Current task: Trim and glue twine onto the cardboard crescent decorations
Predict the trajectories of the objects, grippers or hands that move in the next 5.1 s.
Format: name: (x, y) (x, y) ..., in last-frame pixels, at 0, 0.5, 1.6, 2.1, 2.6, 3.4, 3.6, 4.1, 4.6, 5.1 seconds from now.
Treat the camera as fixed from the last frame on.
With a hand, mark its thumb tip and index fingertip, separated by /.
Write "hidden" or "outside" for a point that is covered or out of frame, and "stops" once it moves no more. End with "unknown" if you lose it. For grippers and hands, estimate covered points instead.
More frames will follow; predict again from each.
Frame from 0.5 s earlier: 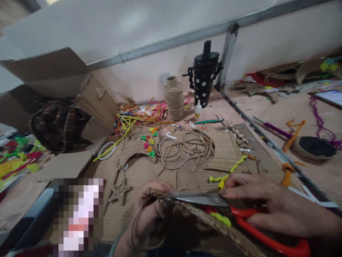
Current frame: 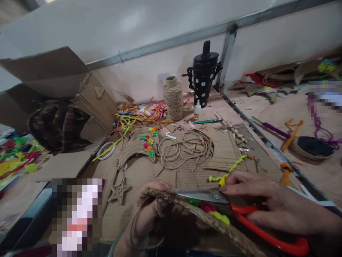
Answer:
red-handled scissors: (232, 206) (232, 208) (252, 205) (232, 212) (236, 211) (238, 203) (236, 207) (236, 210) stops
twine-wrapped cardboard crescent: (202, 216) (202, 217) (207, 220) stops
right hand: (243, 218)/(219, 200) (241, 220)/(217, 200) (264, 219)/(237, 194) (241, 221)/(218, 199) (244, 223)/(220, 200) (244, 210)/(224, 193) (244, 215)/(223, 198) (246, 221)/(222, 199) stops

